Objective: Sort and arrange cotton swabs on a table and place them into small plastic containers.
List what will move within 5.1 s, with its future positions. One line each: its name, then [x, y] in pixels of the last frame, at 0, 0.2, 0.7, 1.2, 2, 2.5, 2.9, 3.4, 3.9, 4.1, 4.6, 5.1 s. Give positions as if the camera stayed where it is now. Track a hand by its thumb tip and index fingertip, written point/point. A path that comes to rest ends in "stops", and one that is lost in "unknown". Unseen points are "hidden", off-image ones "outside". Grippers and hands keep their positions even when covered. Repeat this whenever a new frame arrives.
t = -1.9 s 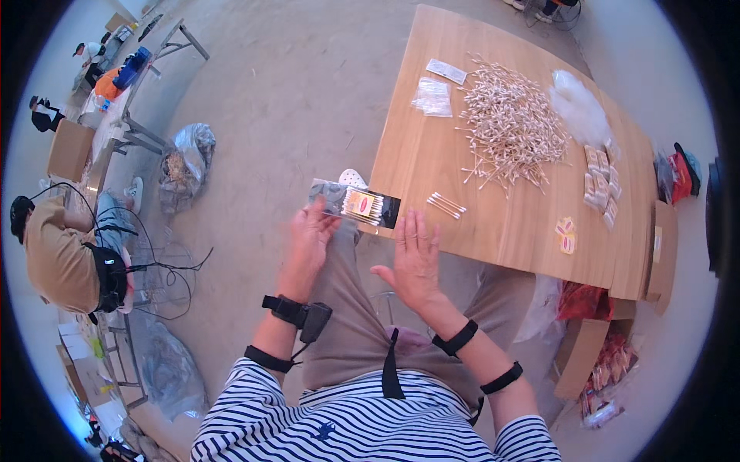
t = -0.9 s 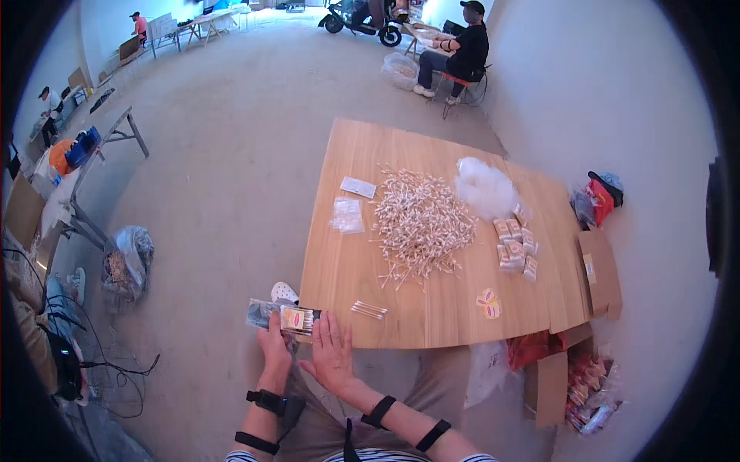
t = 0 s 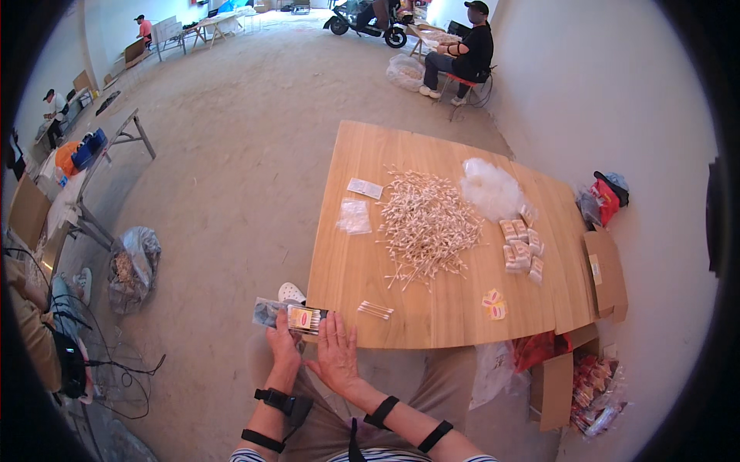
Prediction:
left hand: [280, 311]/[286, 312] [281, 311]/[286, 312] [282, 311]/[286, 312] [282, 310]/[287, 310] [277, 307]/[286, 310] [282, 308]/[287, 311] [281, 307]/[287, 307] [284, 317]/[294, 327] [370, 346]/[363, 328] [379, 346]/[374, 318] [386, 357]/[378, 314] unknown

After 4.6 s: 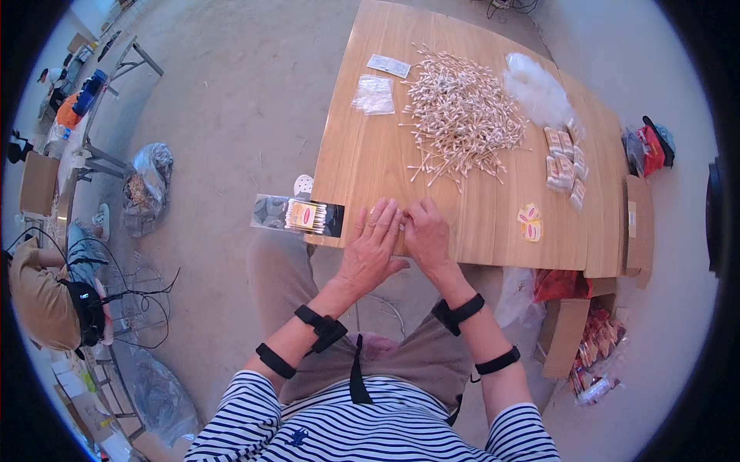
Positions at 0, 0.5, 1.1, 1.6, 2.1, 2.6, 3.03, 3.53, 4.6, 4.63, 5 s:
right hand: [408, 216]/[409, 213] [420, 181]/[423, 175] [422, 179]/[423, 176] [425, 195]/[429, 192] [413, 206]/[413, 203] [408, 197]/[411, 195] [417, 181]/[419, 175] [420, 175]/[422, 174] [430, 180]/[430, 173] [428, 185]/[428, 179] [411, 212]/[412, 202]

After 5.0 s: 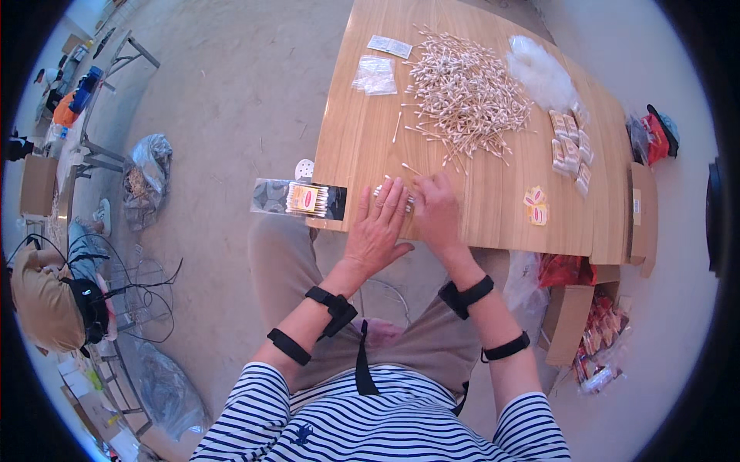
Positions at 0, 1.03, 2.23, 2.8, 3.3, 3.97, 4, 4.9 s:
wooden cotton swab: [397, 127] [397, 127] [397, 127] [410, 144] [423, 165] hidden hidden hidden
left hand: [408, 249]/[404, 191] [387, 238]/[380, 192] [398, 249]/[406, 188] stops
right hand: [416, 194]/[416, 183] [380, 236]/[410, 190] [423, 192]/[431, 179] [421, 157]/[423, 148] [435, 173]/[434, 170] [459, 168]/[465, 167] [461, 168]/[467, 168] [447, 175]/[450, 172]

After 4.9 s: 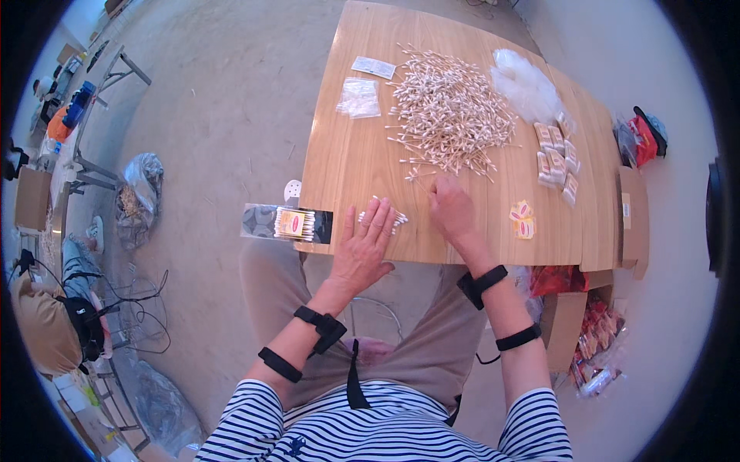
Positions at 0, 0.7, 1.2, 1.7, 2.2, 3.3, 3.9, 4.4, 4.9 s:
right hand: [433, 194]/[436, 191] [436, 170]/[436, 165] [435, 169]/[436, 166] [439, 167]/[442, 162] [439, 166]/[439, 162] [410, 203]/[414, 197] [374, 252]/[395, 203] [379, 257]/[417, 212] [375, 250]/[401, 205]

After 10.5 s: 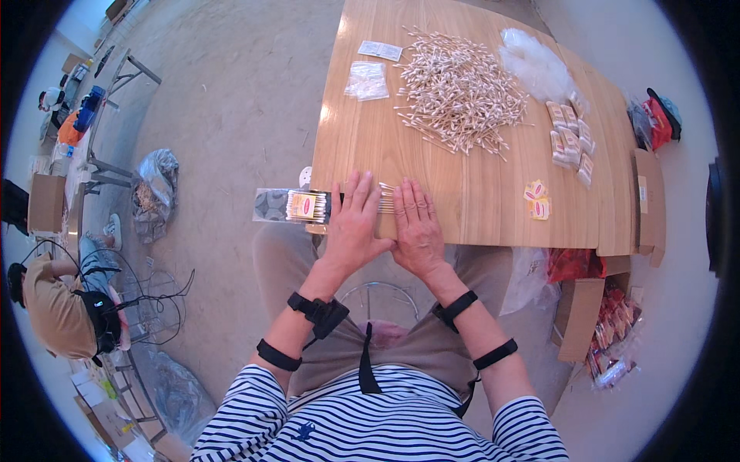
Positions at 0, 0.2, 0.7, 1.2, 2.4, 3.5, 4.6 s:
small bunch of cotton swabs: [388, 199] [388, 198] [397, 204] [402, 207] stops
left hand: [391, 243]/[378, 189] [392, 245]/[378, 189] [390, 242]/[395, 194] stops
right hand: [392, 236]/[400, 188] [395, 235]/[399, 188] [398, 230]/[401, 190] [443, 155]/[446, 149] [420, 157]/[422, 155] [457, 142]/[465, 146] [414, 204]/[415, 186]

